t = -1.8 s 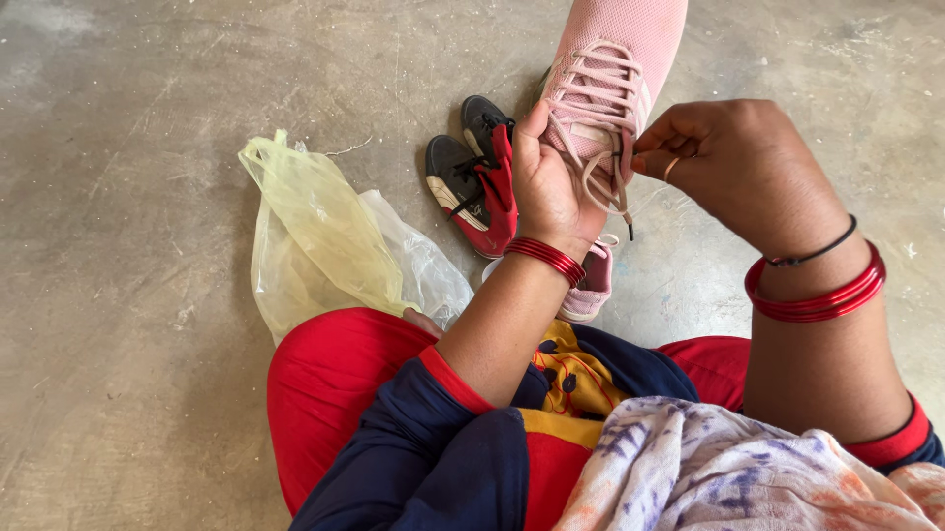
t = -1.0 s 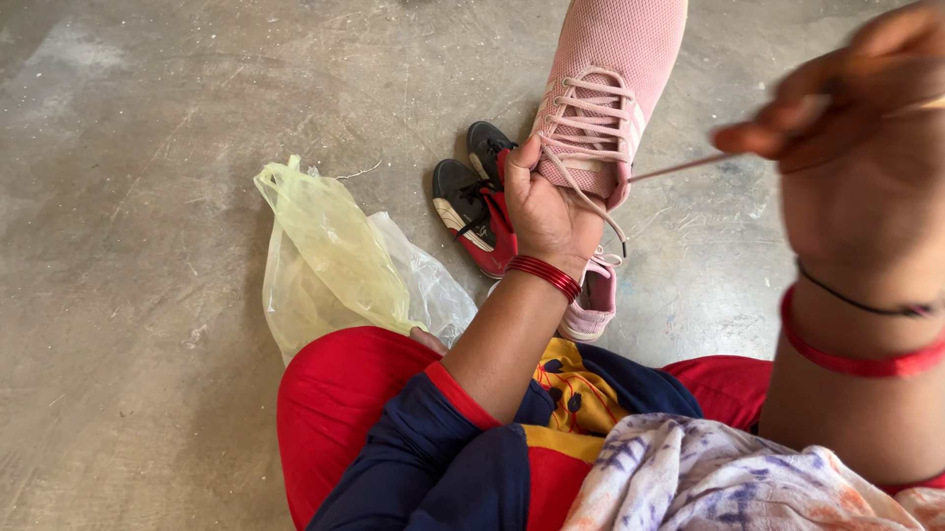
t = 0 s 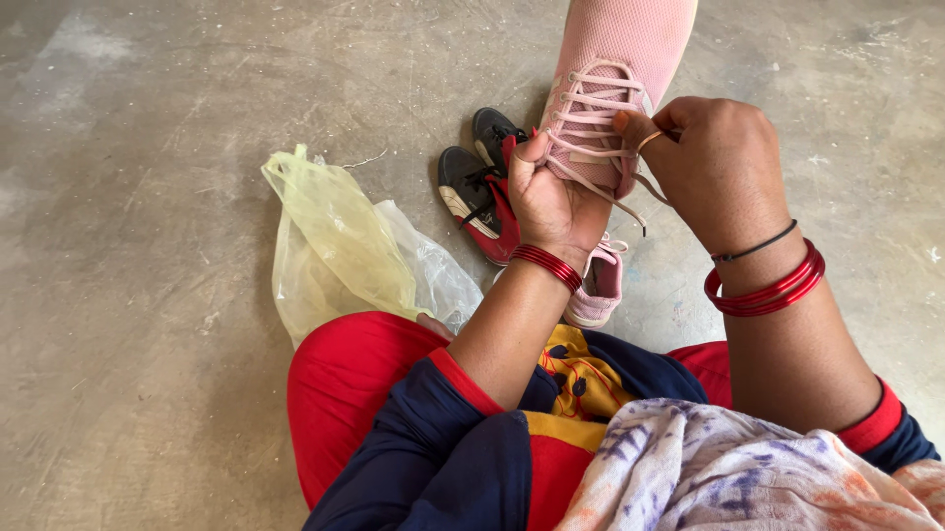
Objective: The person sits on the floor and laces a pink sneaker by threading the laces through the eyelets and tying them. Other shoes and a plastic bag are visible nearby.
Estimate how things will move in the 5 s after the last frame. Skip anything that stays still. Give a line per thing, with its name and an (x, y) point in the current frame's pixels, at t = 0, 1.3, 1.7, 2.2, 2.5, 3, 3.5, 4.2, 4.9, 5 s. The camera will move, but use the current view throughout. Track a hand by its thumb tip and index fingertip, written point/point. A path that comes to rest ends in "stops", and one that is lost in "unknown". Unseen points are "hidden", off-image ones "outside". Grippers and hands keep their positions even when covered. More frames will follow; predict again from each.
pink knit sneaker with loose laces: (610, 91) (607, 92) (615, 92) (637, 93) (622, 106) (628, 123) (629, 136) (662, 89) (662, 106) (655, 107)
left hand: (538, 132)/(593, 99) (512, 126)/(590, 98) (525, 131)/(596, 111) (538, 136)/(594, 153) (539, 135)/(590, 104) (547, 129)/(603, 110) (534, 127)/(611, 113) (539, 135)/(592, 118) (547, 146)/(590, 139) (553, 157)/(589, 145)
right hand: (621, 119)/(660, 139) (575, 216)/(589, 199) (570, 213)/(574, 199) (560, 182)/(560, 190) (759, 38)/(711, 60) (727, 33)/(692, 77) (668, 53)/(638, 80) (571, 141)/(556, 123) (563, 166)/(557, 158) (587, 178)/(560, 160)

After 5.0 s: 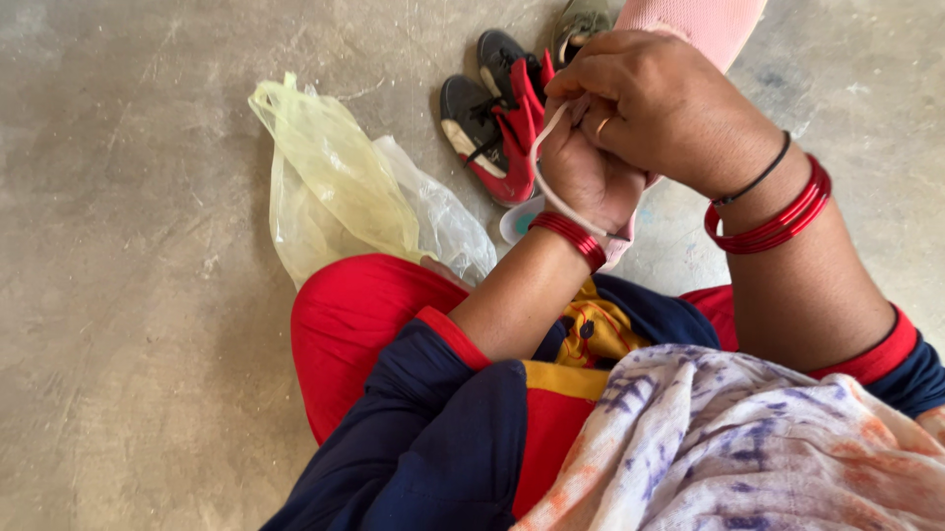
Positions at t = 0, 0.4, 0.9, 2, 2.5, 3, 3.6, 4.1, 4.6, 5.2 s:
pink knit sneaker with loose laces: (679, 30) (662, 60) (639, 98) (640, 97) (599, 118) (595, 111) (599, 109) (606, 90) (584, 84) (586, 84)
pink knit sneaker with tied bow: (617, 243) (617, 243) (617, 243) (617, 243) (617, 243) (609, 221) (644, 205) (698, 155) (730, 148) (730, 148)
left hand: (561, 95)/(602, 79) (575, 112)/(617, 98) (572, 133)/(606, 125) (558, 109)/(609, 110) (555, 123)/(586, 119) (540, 118)/(567, 108) (544, 127)/(569, 113) (570, 121)/(583, 99) (560, 122)/(563, 104) (562, 112)/(558, 139)
right hand: (598, 116)/(567, 97) (574, 116)/(576, 107) (578, 141)/(573, 132) (580, 128)/(581, 119) (651, 132)/(647, 122) (627, 207)/(641, 188) (676, 227)/(675, 210) (680, 148)/(693, 137) (595, 164)/(615, 114) (619, 82)/(621, 89)

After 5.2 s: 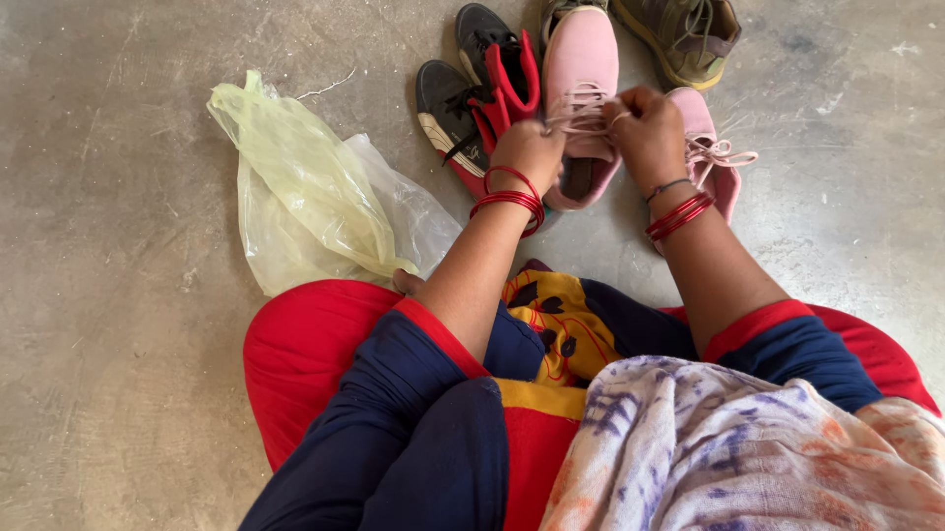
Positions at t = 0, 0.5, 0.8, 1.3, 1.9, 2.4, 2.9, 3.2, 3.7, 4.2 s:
pink knit sneaker with loose laces: (579, 106) (583, 93) (582, 118) (583, 118) (600, 121) (602, 115) (595, 120) (591, 127) (592, 139) (596, 143)
left hand: (557, 133)/(556, 158) (581, 93)/(577, 109) (590, 133)/(595, 125) (594, 132)/(597, 117) (608, 128)/(602, 138) (599, 128)/(589, 142) (606, 140)/(589, 150) (605, 152)/(588, 156) (607, 160)/(590, 166) (603, 161)/(590, 166)
right hand: (610, 104)/(613, 108) (622, 80)/(608, 82) (613, 124)/(604, 113) (608, 125)/(603, 111) (605, 148)/(603, 107) (597, 165)/(596, 140) (605, 168)/(601, 155) (603, 170)/(599, 161) (601, 181)/(597, 170) (612, 184)/(603, 163)

